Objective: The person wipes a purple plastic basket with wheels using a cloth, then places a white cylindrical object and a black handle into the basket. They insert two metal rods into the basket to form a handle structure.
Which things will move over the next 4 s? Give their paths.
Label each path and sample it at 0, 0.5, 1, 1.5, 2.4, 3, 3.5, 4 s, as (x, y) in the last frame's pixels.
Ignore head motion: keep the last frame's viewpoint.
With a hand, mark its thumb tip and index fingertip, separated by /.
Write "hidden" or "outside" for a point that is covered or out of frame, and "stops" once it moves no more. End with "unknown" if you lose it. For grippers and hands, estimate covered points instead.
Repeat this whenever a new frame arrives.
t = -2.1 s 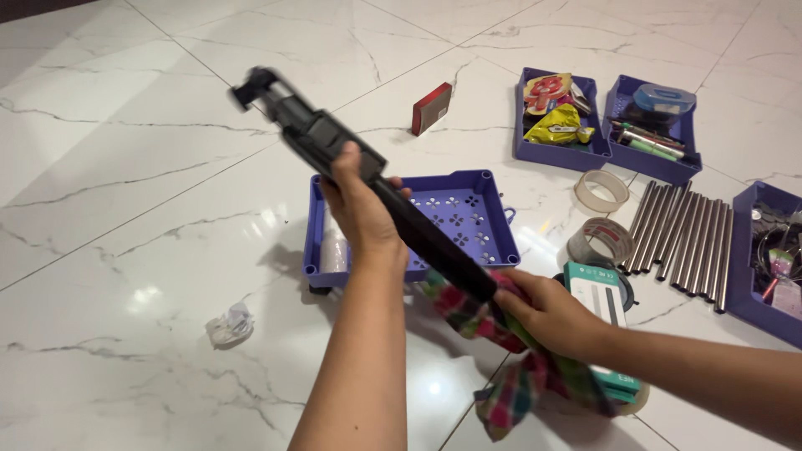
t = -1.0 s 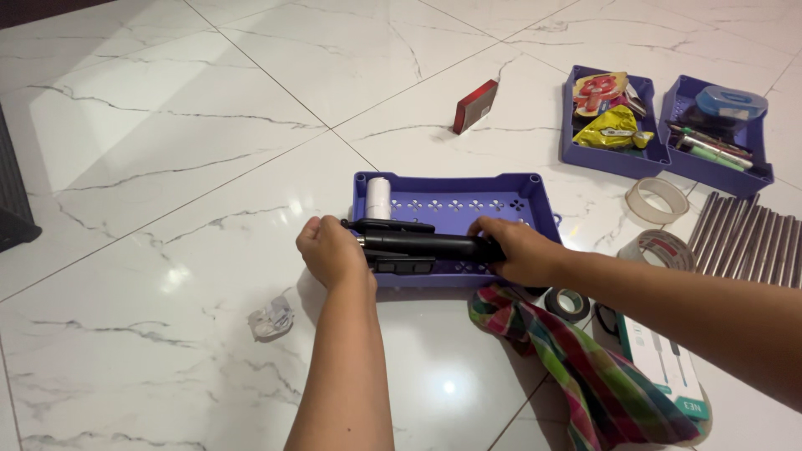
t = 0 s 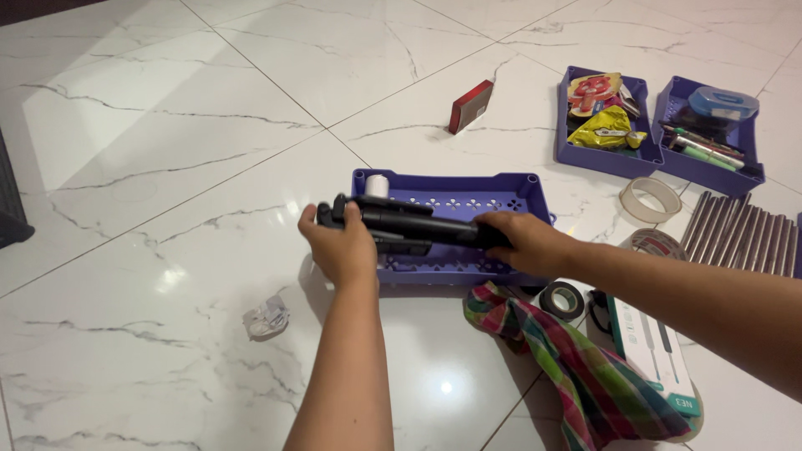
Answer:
black folded selfie stick: (411, 225) (412, 196) (417, 202) (416, 196) (516, 165) (567, 185) (546, 193) (560, 186)
white cylindrical roll: (377, 188) (377, 188) (377, 188) (377, 188) (377, 188) (377, 188) (378, 209) (494, 153)
left hand: (351, 209)/(311, 211) (360, 189)/(328, 186) (358, 191)/(331, 189) (364, 192)/(329, 180) (451, 140)/(409, 107) (524, 266)/(524, 258) (398, 233)/(375, 192) (504, 199)/(476, 147)
right hand: (492, 254)/(474, 221) (485, 215)/(471, 189) (490, 218)/(475, 189) (485, 215)/(477, 183) (559, 240)/(570, 210) (561, 214)/(586, 215) (542, 233)/(566, 223) (543, 193)/(524, 191)

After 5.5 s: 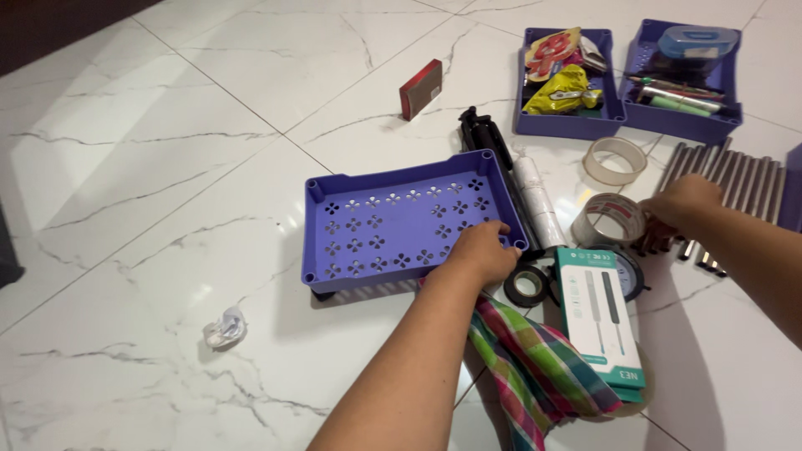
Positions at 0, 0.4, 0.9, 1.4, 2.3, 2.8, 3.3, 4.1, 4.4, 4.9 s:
colorful plaid cloth: (533, 366) (533, 366) (533, 366) (531, 374) (476, 274) (585, 159) (469, 264) (438, 371) (474, 408) (473, 419)
metal rod: (660, 200) (648, 189) (531, 171) (401, 197) (466, 219) (461, 135) (455, 154) (356, 216) (352, 213) (584, 136)
left hand: (518, 252)/(505, 231) (485, 235)/(491, 210) (484, 198)/(488, 196) (413, 217)/(426, 227) (479, 226)/(483, 236) (452, 179)/(481, 213) (404, 140)/(421, 154) (265, 145)/(321, 190) (251, 102)/(303, 162) (473, 189)/(469, 177)
right hand: (640, 209)/(666, 216) (637, 202)/(661, 209) (537, 164)/(533, 159) (475, 366)/(445, 295) (463, 188)/(479, 193) (589, 95)/(540, 112) (449, 205)/(448, 183) (421, 298)/(414, 278) (434, 345)/(432, 294) (540, 209)/(538, 199)

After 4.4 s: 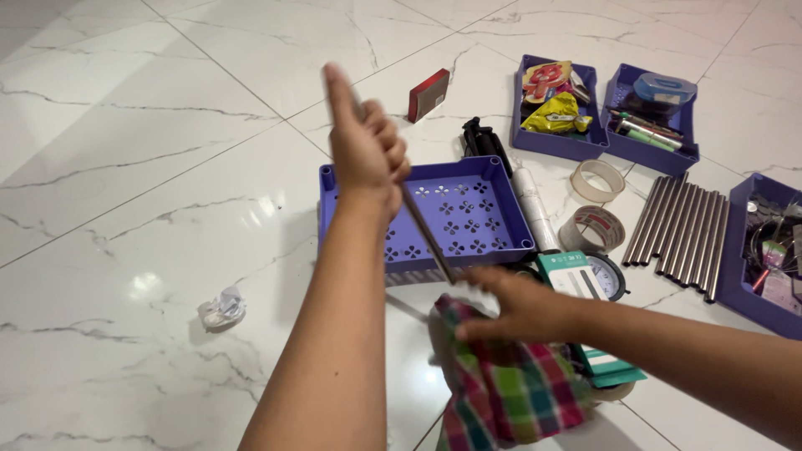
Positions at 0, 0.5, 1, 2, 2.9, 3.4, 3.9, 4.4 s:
purple wheeled basket: (424, 215) (424, 215) (424, 215) (421, 214) (404, 205) (401, 205) (396, 186) (387, 186)
metal rod: (401, 188) (609, 141) (628, 168) (585, 168) (557, 172) (547, 190) (421, 186) (310, 164)
left hand: (325, 69)/(359, 135) (495, 184)/(488, 174) (478, 244)/(485, 247) (486, 246)/(489, 246) (514, 240)/(512, 229) (514, 255)/(513, 242) (420, 260)/(436, 247) (397, 237)/(381, 226)
right hand: (455, 323)/(450, 278) (559, 205)/(555, 196) (565, 215)/(565, 207) (539, 226)/(536, 220) (520, 228)/(518, 219) (513, 245)/(505, 225) (493, 251)/(462, 226) (465, 279)/(431, 245)

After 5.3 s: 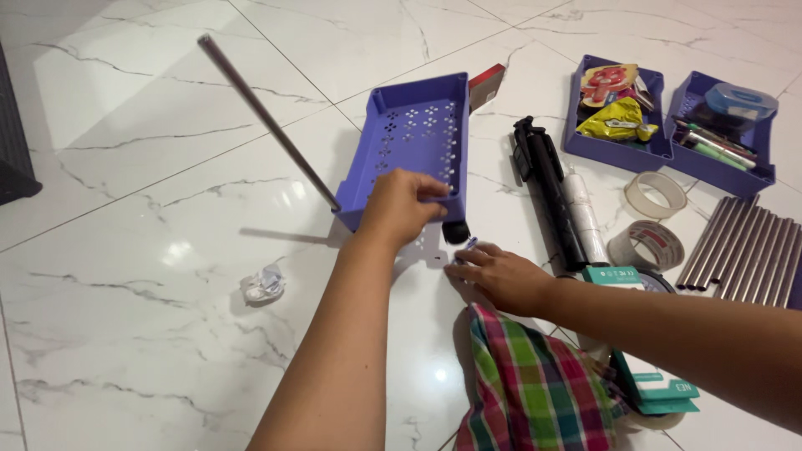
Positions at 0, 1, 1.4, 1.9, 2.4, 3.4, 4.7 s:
purple wheeled basket: (411, 150) (442, 183) (443, 185) (420, 176) (353, 163) (449, 186) (443, 180)
metal rod: (269, 123) (350, 150) (350, 150) (295, 118) (179, 109) (361, 132) (361, 132)
teal and white product box: (639, 338) (639, 338) (639, 338) (639, 338) (639, 338) (680, 345) (655, 338)
small purple plastic hook: (470, 244) (509, 276) (516, 216) hidden hidden hidden hidden
small purple plastic hook: hidden hidden (539, 281) (539, 281) (510, 245) (489, 212) (489, 212)
left hand: (442, 214)/(448, 190) (493, 279)/(474, 259) (488, 272)/(473, 260) (439, 251)/(444, 236) (382, 217)/(380, 196) (556, 359)/(553, 319) (481, 206)/(470, 188)
right hand: (473, 289)/(446, 266) (508, 280)/(499, 272) (511, 221)/(509, 211) (524, 247)/(517, 240) (512, 248)/(508, 241) (636, 309)/(651, 269) (526, 214)/(531, 205)

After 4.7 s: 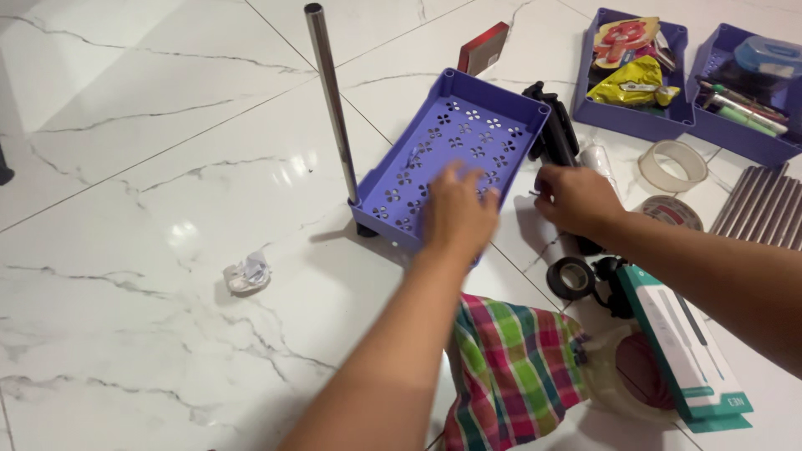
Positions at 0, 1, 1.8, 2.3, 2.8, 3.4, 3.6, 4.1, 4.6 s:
colorful plaid cloth: (511, 370) (511, 370) (511, 370) (511, 370) (511, 370) (518, 358) (564, 357) (576, 177) (613, 211)
purple wheeled basket: (451, 165) (464, 161) (481, 168) (485, 177) stops
metal rod: hidden hidden (693, 209) (642, 145) (514, 105) (510, 122) (527, 124) (569, 200) (610, 169)
left hand: (493, 193)/(480, 174) (508, 218)/(520, 191) (529, 227)/(534, 198) (573, 194)/(563, 178) (515, 149)/(516, 158) (510, 161)/(518, 158) (524, 166)/(526, 160) (559, 181)/(558, 182) (599, 175)/(586, 190)
right hand: (540, 200)/(546, 190) (668, 161)/(659, 154) (684, 242)/(698, 258) (631, 192)/(632, 185) (511, 336)/(520, 309) (505, 381)/(498, 309) (553, 324)/(535, 295) (592, 198)/(595, 120) (610, 187)/(621, 153)

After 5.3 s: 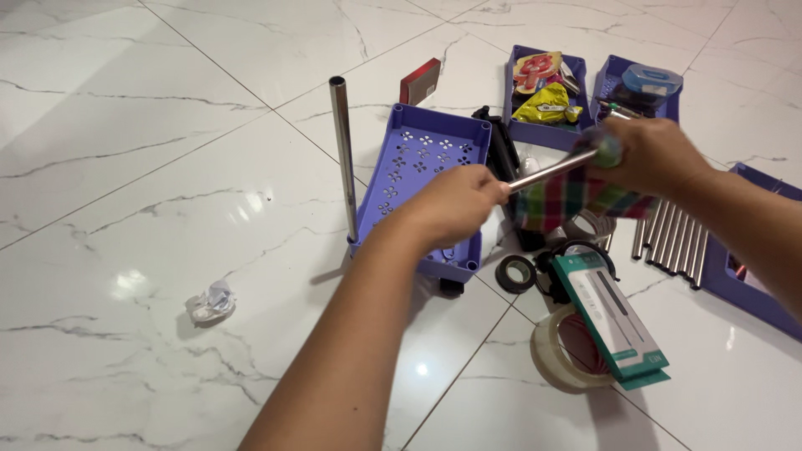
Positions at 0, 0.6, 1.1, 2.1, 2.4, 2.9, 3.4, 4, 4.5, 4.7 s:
colorful plaid cloth: (579, 188) (512, 175) (541, 247) (531, 373) (505, 383) stops
purple wheeled basket: (422, 190) (422, 190) (422, 190) (422, 190) (422, 190) (422, 190) (425, 189) (419, 187) (415, 182) (401, 183)
metal rod: (345, 160) (345, 160) (345, 160) (345, 160) (345, 160) (345, 160) (345, 160) (345, 160) (285, 66) (287, 55)
metal rod: (545, 173) (550, 118) (482, 144) (478, 138) (506, 168) (553, 174) (530, 197) (519, 194) (348, 162) (301, 143)
left hand: (502, 186)/(495, 202) (544, 205)/(526, 189) (471, 118)/(493, 139) (492, 29)/(468, 83) (523, 71)/(534, 117) (454, 219)/(468, 207) (459, 256)/(472, 247) (495, 259)/(481, 241) (366, 216)/(359, 216) (331, 204)/(293, 196)
right hand: (591, 167)/(598, 146) (539, 113)/(513, 131) (497, 197)/(500, 194) (487, 343)/(489, 310) (497, 255)/(497, 252) (495, 241)/(491, 239) (485, 260)/(478, 253) (505, 222)/(474, 201) (474, 242)/(427, 212) (492, 218)/(474, 203)

